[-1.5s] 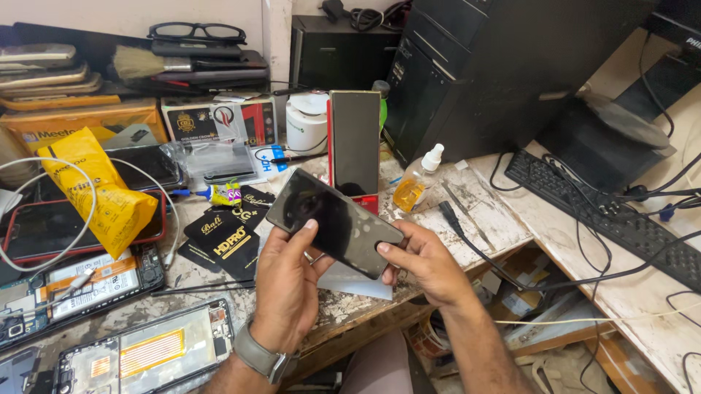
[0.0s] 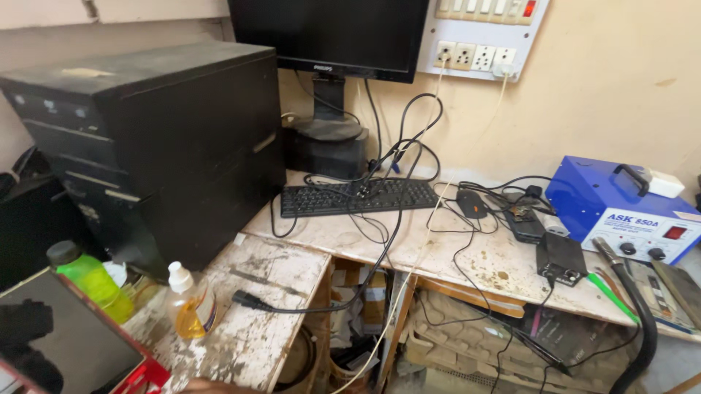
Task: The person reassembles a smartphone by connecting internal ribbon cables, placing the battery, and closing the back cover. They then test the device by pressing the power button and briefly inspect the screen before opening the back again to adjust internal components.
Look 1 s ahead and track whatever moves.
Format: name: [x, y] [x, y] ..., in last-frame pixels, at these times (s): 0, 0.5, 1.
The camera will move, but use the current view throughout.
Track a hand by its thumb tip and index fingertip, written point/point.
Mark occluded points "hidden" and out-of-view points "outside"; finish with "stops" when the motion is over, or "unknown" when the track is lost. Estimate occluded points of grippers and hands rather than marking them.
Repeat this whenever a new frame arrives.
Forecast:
left hand: [150, 347]/[157, 341] outside/[158, 385] outside

